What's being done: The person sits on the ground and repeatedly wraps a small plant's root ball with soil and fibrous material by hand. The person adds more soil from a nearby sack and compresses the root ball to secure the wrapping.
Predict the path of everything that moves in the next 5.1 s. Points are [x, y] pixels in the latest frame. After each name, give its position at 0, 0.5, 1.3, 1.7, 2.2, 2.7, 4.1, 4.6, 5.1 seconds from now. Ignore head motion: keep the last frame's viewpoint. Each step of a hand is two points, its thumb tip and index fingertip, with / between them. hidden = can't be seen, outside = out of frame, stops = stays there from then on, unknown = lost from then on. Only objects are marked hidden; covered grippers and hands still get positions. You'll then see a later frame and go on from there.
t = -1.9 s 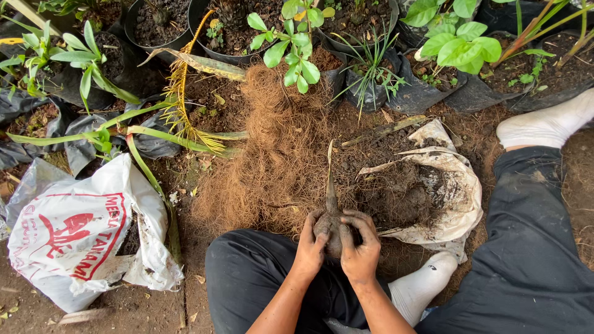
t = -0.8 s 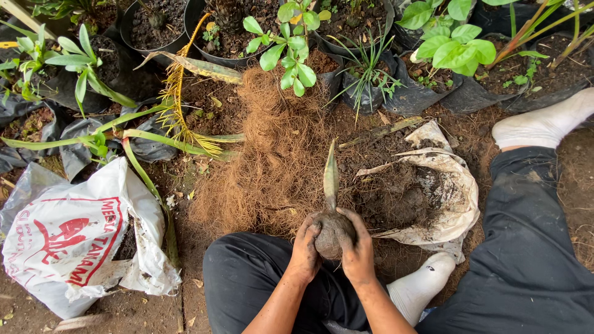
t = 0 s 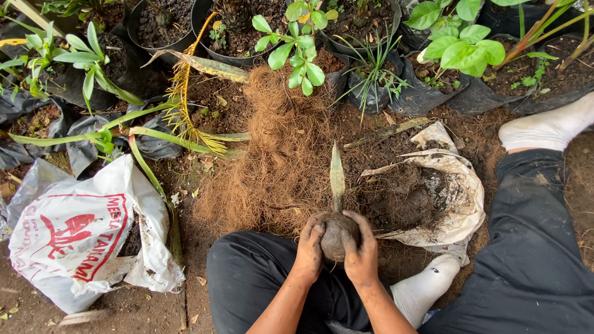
left hand: [321, 224]/[329, 213] [331, 229]/[329, 214] [323, 224]/[327, 214] [326, 237]/[320, 211] [326, 230]/[331, 223] [310, 222]/[322, 213] [315, 221]/[329, 216] [318, 223]/[328, 216] [324, 228]/[328, 216]
right hand: [344, 230]/[345, 213] [356, 226]/[354, 212] [337, 235]/[343, 215] [339, 235]/[346, 220] [328, 244]/[339, 236] [331, 243]/[348, 218] [350, 228]/[346, 218] stops

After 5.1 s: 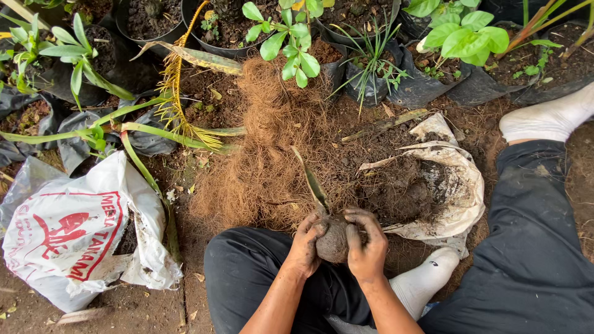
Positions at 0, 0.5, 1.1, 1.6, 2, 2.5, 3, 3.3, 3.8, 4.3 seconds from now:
left hand: [324, 224]/[328, 211] [318, 216]/[319, 207] [326, 224]/[333, 213] [319, 215]/[337, 215] [326, 222]/[332, 217] [314, 216]/[338, 213] [318, 224]/[332, 209] [315, 214]/[338, 213] [326, 224]/[330, 215] [321, 222]/[329, 211]
right hand: [350, 225]/[348, 215] [350, 220]/[348, 212] [324, 243]/[335, 226] [361, 218]/[354, 216] [335, 238]/[340, 228] [360, 216]/[349, 215] [340, 230]/[340, 225] [357, 218]/[351, 213] [338, 230]/[341, 226] [323, 243]/[335, 229]

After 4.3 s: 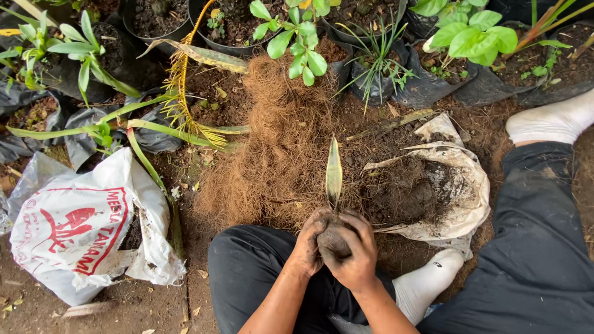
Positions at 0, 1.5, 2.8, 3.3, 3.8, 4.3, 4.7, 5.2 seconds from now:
small plant with soil root ball: [334, 236] [338, 237] [332, 224] [332, 223] [333, 223] [328, 217] [332, 215] [335, 219]
clump of dark moist soil: hidden hidden [408, 173] [388, 193] [380, 204] [335, 208] hidden hidden
left hand: [322, 223]/[330, 212] [326, 217]/[333, 211] [312, 213]/[326, 206] [314, 213]/[326, 205] [315, 212]/[325, 205] [313, 217]/[324, 199] [328, 222]/[319, 199] [314, 214]/[318, 200]
right hand: [324, 244]/[336, 230] [358, 219]/[349, 216] [400, 175]/[418, 174] [382, 198]/[381, 182] [374, 202]/[378, 194] [334, 239]/[334, 212] [339, 226]/[350, 193] [345, 227]/[346, 200]

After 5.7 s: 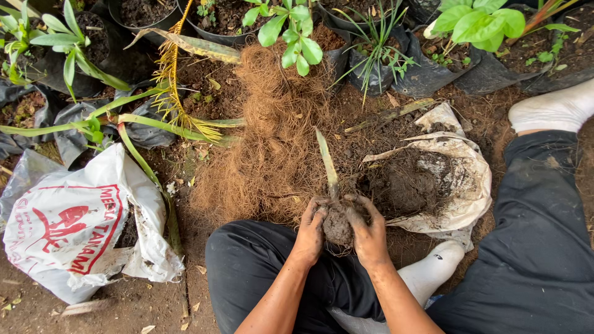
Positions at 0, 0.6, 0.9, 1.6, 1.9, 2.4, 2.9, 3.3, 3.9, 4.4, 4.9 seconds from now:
small plant with soil root ball: [339, 221] [344, 220] [334, 221] [335, 219] [333, 215] [340, 209] [333, 218] [339, 221] [339, 225] stops
left hand: [325, 209]/[330, 199] [321, 206]/[324, 186] [312, 201]/[328, 192] [310, 206]/[318, 198] [329, 221]/[321, 195] [326, 210]/[315, 193] [320, 209]/[319, 201] [323, 205]/[328, 196] [325, 205]/[336, 203] [337, 218]/[338, 202] [328, 212]/[334, 201]
right hand: [349, 210]/[345, 199] [375, 202]/[361, 196] [350, 212]/[347, 205] [349, 213]/[348, 202] [356, 208]/[351, 191] [333, 219]/[358, 187] [338, 231]/[346, 193] [353, 209]/[352, 199] [344, 211]/[345, 205] [375, 203]/[370, 201] [343, 220]/[348, 212]

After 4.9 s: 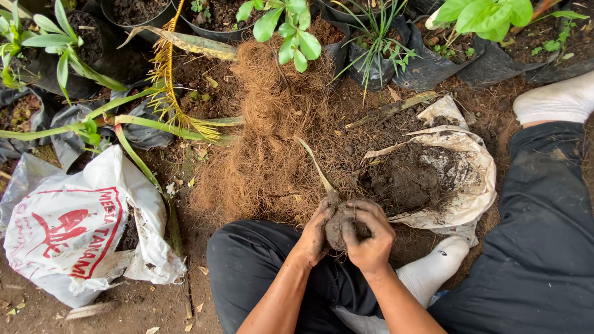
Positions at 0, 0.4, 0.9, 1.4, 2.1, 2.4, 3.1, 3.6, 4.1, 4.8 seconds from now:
left hand: [329, 211]/[335, 199] [326, 206]/[345, 201] [325, 209]/[335, 204] [316, 204]/[329, 199] [327, 217]/[329, 202] [315, 214]/[328, 198] [316, 206]/[328, 198] [329, 207]/[330, 193] [320, 214]/[326, 197] [314, 206]/[333, 201]
right hand: [344, 220]/[349, 211] [365, 204]/[355, 200] [325, 232]/[343, 214] [349, 223]/[350, 193] [345, 225]/[347, 201] [356, 221]/[350, 203] [349, 214]/[349, 197] [347, 215]/[350, 203] [338, 222]/[348, 203] [330, 236]/[346, 211]

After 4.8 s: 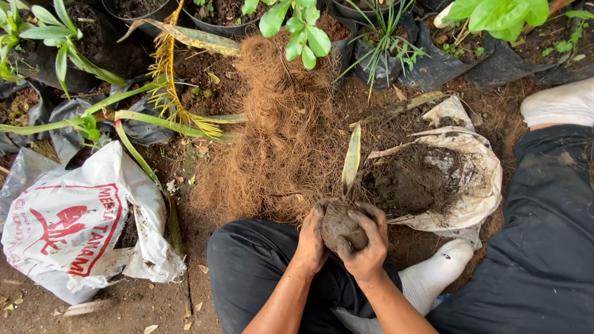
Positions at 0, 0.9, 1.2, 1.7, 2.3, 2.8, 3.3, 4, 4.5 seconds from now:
small plant with soil root ball: [343, 224] [341, 220] [343, 222] [343, 223] [346, 224] [339, 222] [342, 219] [343, 211] [343, 210]
left hand: [319, 205]/[337, 200] [326, 207]/[330, 196] [322, 211]/[329, 191] [324, 207]/[330, 201] [327, 205]/[336, 202] [315, 205]/[332, 203] [316, 198]/[332, 194] stops
right hand: [335, 235]/[352, 211] [339, 222]/[352, 199] [344, 223]/[348, 202] [358, 215]/[350, 206] [342, 227]/[359, 201] [357, 213]/[355, 191] [359, 209]/[354, 196] [335, 227]/[349, 191] [337, 230]/[351, 189]

